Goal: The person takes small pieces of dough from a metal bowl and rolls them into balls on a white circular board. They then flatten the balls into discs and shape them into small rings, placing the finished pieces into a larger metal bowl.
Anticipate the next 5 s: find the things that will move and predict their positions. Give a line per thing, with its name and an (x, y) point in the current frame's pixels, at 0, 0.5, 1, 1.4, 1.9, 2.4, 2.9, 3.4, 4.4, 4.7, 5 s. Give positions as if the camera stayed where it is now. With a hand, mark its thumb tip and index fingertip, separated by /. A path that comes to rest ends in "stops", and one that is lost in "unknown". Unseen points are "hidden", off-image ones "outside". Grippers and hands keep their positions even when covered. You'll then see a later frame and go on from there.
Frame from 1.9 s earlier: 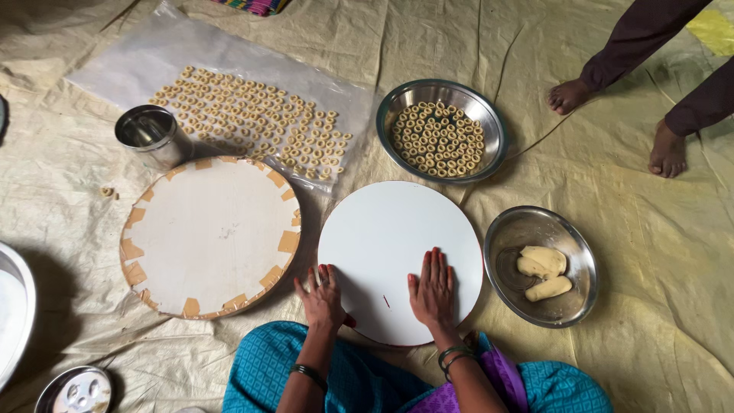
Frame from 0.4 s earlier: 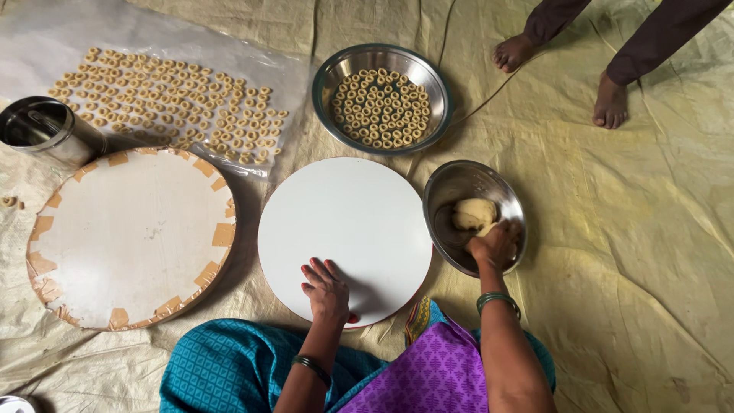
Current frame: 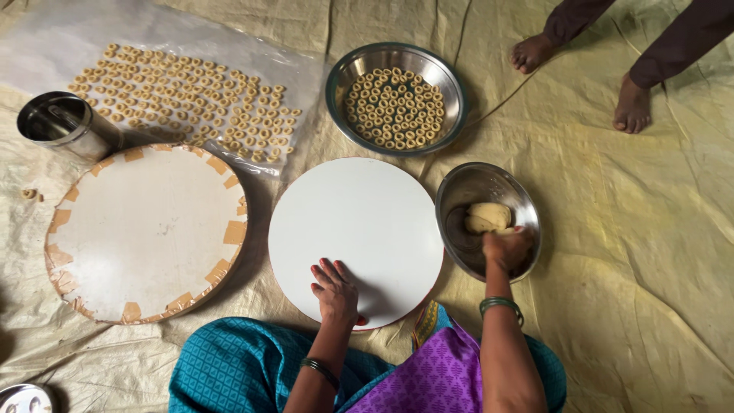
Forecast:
small piece of pale dough: (505, 233) (432, 227) (394, 239) (393, 243) (355, 224) (377, 229) (386, 243) (354, 223) (379, 240) (385, 246) (365, 235)
right hand: (490, 237)/(522, 229) (447, 210)/(433, 192) (424, 198)/(397, 219) (418, 197)/(401, 230) (387, 214)/(373, 208) (382, 222)/(384, 200) (416, 199)/(396, 232) (387, 212)/(367, 203) (378, 223)/(376, 218) (406, 201)/(387, 232) (397, 205)/(377, 218)

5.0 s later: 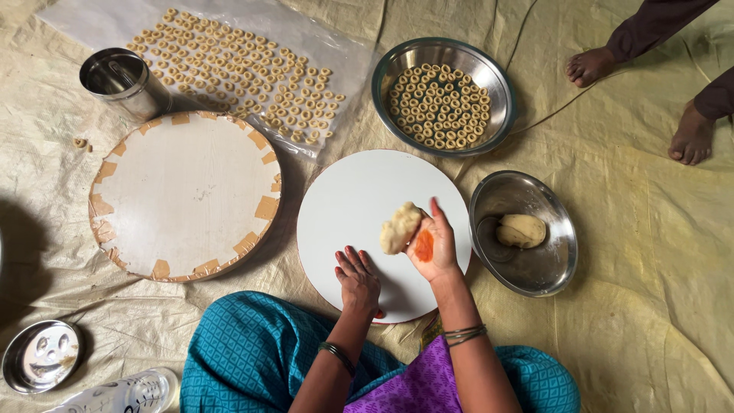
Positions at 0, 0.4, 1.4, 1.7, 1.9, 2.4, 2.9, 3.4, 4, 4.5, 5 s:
small piece of pale dough: (400, 228) (398, 222) (390, 232) (406, 223) (405, 230) (401, 228) (397, 227) (393, 225) (396, 244) (400, 262) (390, 205)
left hand: (380, 319)/(357, 249) (380, 320)/(358, 250) (383, 317)/(360, 249) (386, 317)/(360, 247) (385, 316)/(361, 250) (356, 259)/(349, 230) (355, 250)/(343, 225) stops
right hand: (433, 201)/(411, 211) (412, 220)/(410, 199) (382, 240)/(387, 227) (408, 221)/(409, 212) (413, 223)/(407, 211) (372, 260)/(375, 241) (374, 233)/(379, 214) (385, 200)/(394, 180) (382, 208)/(389, 189) (370, 273)/(373, 246) (381, 173)/(392, 151)

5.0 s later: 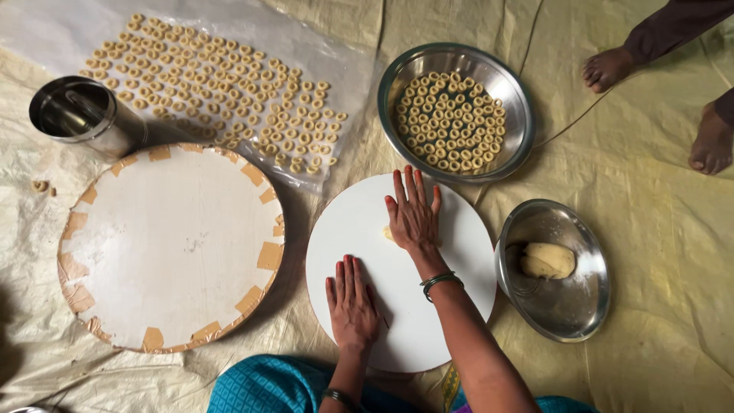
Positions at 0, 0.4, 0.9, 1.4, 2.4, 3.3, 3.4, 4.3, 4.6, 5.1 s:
small piece of pale dough: (399, 233) (416, 284) (412, 281) (409, 278) hidden hidden hidden (413, 287) (390, 241) (411, 295)
right hand: (388, 197)/(398, 170) (381, 294)/(384, 265) (379, 236)/(388, 210) (379, 292)/(378, 268) (406, 306)/(410, 275) (397, 305)/(404, 273) (393, 305)/(399, 273) (386, 310)/(391, 277) (375, 209)/(381, 182) (389, 319)/(390, 288)

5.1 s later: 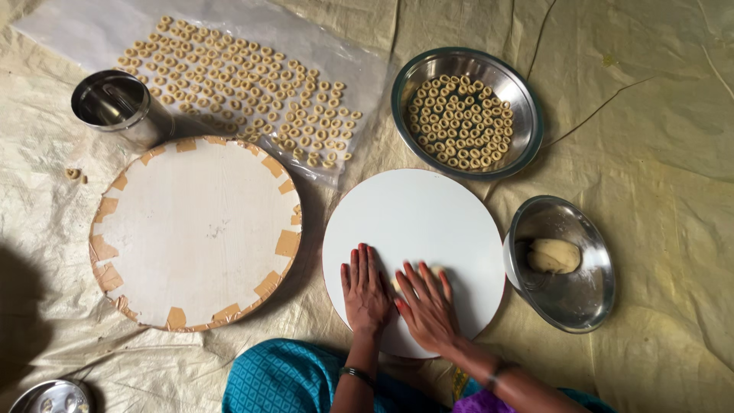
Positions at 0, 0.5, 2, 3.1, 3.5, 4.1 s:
small piece of pale dough: (420, 279) (409, 229) (425, 277) (419, 262) (427, 225) hidden
left hand: (381, 273)/(366, 246) (375, 271)/(365, 244) (374, 276)/(353, 246) (366, 274)/(358, 245) (364, 271)/(359, 240) (363, 268)/(358, 239)
right hand: (399, 302)/(400, 272) (404, 197)/(407, 173) (389, 306)/(387, 278) (390, 288)/(391, 260) (420, 197)/(424, 182) (386, 288)/(407, 258)

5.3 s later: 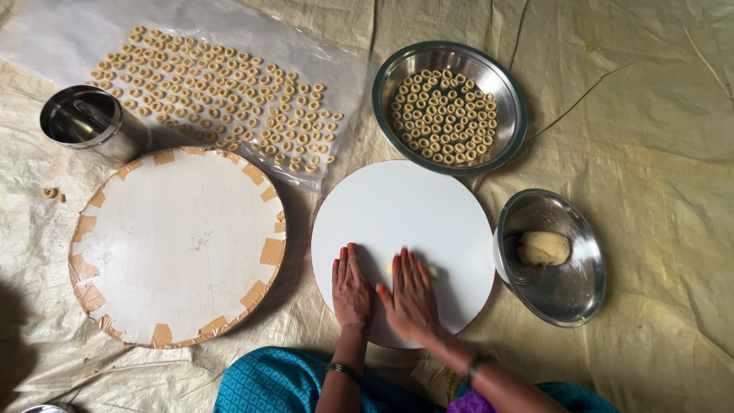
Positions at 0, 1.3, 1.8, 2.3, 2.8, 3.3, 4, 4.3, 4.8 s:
small piece of pale dough: (411, 270) (439, 240) (418, 252) (413, 260) (407, 269) (401, 278) (418, 247) (425, 233) hidden
right hand: (381, 286)/(399, 254) (445, 210)/(445, 224) (408, 231)/(412, 212) (377, 241)/(388, 209) (378, 231)/(394, 196) (385, 294)/(403, 256) (406, 255)/(405, 243) (438, 216)/(426, 218) (399, 218)/(407, 215)

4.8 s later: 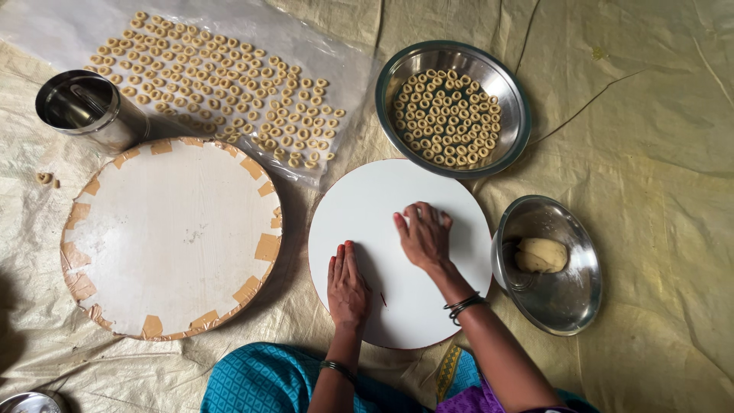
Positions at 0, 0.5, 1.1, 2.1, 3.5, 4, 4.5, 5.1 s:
small piece of pale dough: hidden hidden (421, 244) (421, 244) hidden hidden (399, 286) hidden
right hand: (397, 217)/(405, 214) (400, 226)/(405, 206) (470, 219)/(466, 216) (454, 216)/(451, 217) (389, 247)/(417, 224) (390, 213)/(414, 188) (378, 316)/(399, 281) (381, 255)/(378, 226)

